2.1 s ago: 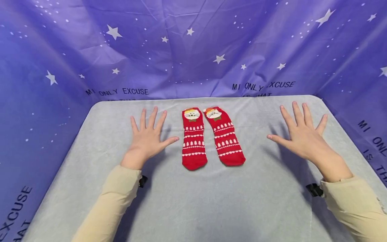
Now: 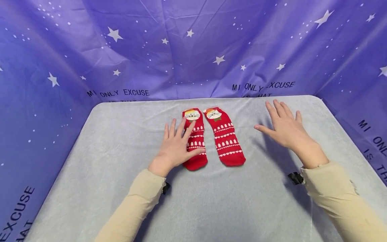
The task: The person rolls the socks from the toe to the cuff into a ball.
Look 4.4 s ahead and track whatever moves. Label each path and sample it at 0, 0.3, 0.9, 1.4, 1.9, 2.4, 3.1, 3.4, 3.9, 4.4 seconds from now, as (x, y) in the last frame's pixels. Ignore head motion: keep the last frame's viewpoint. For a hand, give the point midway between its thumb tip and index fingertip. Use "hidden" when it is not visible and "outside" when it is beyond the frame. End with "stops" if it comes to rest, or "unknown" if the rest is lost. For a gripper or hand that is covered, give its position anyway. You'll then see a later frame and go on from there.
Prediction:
red Christmas sock with cat face: (226, 137) (226, 137) (226, 137) (226, 137) (226, 137) (221, 134) (196, 132) (194, 133) (194, 137) (194, 137)
right hand: (264, 113) (259, 112) (246, 112) (233, 107) (229, 108) (223, 109) (204, 105) (200, 109) (204, 116) (207, 129)

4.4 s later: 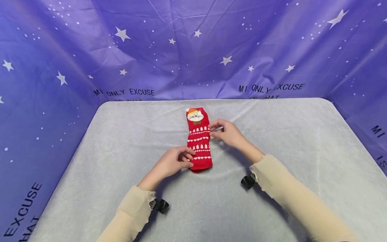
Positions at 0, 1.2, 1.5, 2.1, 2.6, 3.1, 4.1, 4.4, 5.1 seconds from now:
red Christmas sock with cat face: (198, 171) (199, 169) (199, 163) (199, 157) (200, 157) (199, 155) (198, 151) stops
left hand: (197, 161) (197, 169) (197, 165) (194, 156) (195, 160) (194, 160) (190, 150) (191, 152) (191, 156)
right hand: (212, 130) (211, 168) (211, 166) (212, 158) (212, 161) (212, 160) (212, 150) (212, 151) (211, 154)

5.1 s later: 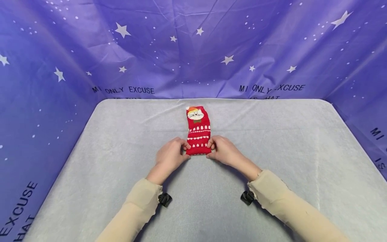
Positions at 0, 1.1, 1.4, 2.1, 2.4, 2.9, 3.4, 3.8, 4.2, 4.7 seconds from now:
red Christmas sock with cat face: (199, 132) (201, 135) (201, 135) (201, 133) (201, 132) (201, 130) (201, 131) (202, 136) stops
red Christmas sock with cat face: (198, 151) (202, 151) (202, 151) (204, 148) (202, 147) (202, 144) (203, 144) (203, 148) (203, 152) (203, 148)
left hand: (191, 155) (194, 153) (195, 151) (199, 152) (196, 148) (198, 143) (198, 144) (198, 147) (198, 151) (201, 149)
right hand: (211, 153) (216, 152) (216, 149) (216, 146) (213, 147) (211, 143) (213, 144) (215, 149) (216, 153) (213, 147)

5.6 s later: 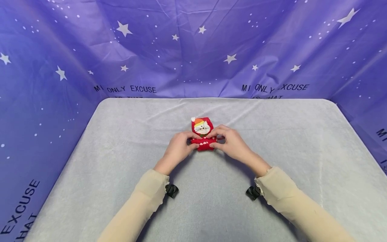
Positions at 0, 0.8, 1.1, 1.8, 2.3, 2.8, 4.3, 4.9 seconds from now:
red Christmas sock with cat face: (203, 134) (203, 132) (203, 131) (203, 129) (203, 128) (203, 127) (203, 124) (202, 122)
red Christmas sock with cat face: (204, 144) (203, 139) (203, 138) (204, 135) (203, 132) (203, 131) (203, 125) (202, 122)
left hand: (202, 142) (200, 139) (198, 138) (199, 135) (199, 132) (199, 129) (200, 124) (197, 120)
right hand: (212, 141) (210, 136) (210, 135) (213, 133) (212, 129) (211, 128) (210, 122) (208, 122)

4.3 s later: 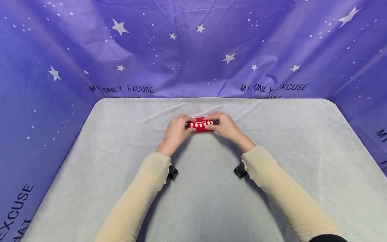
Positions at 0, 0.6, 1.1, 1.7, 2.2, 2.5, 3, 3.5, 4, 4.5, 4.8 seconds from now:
red Christmas sock with cat face: (201, 124) (200, 123) (199, 120) (199, 118) (206, 123) (208, 127) (210, 130) (210, 135) stops
red Christmas sock with cat face: (201, 126) (200, 123) (199, 120) (199, 119) (206, 123) (208, 127) (210, 130) (210, 135) stops
left hand: (198, 125) (196, 120) (194, 117) (193, 115) (207, 123) (212, 126) (214, 128) (211, 129) (210, 128) (214, 135) (211, 133)
right hand: (208, 123) (206, 123) (206, 120) (205, 119) (209, 125) (214, 128) (221, 128) (223, 131) (222, 131) (222, 132) (220, 136)

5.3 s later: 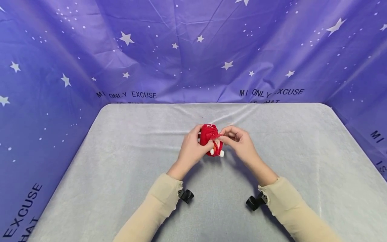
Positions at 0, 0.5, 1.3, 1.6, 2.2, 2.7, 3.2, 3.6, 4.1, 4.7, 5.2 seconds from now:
red Christmas sock with cat face: (210, 141) (214, 143) (214, 151) (215, 152) (218, 152) (210, 145) (207, 138) (205, 140) (203, 143) (205, 145) (200, 141)
red Christmas sock with cat face: (212, 140) (216, 143) (218, 150) (220, 151) (221, 151) (213, 143) (209, 135) (206, 138) (206, 140) (207, 145) (202, 141)
left hand: (213, 134) (218, 137) (220, 148) (221, 147) (225, 147) (216, 140) (206, 129) (207, 132) (203, 132) (208, 139) (200, 136)

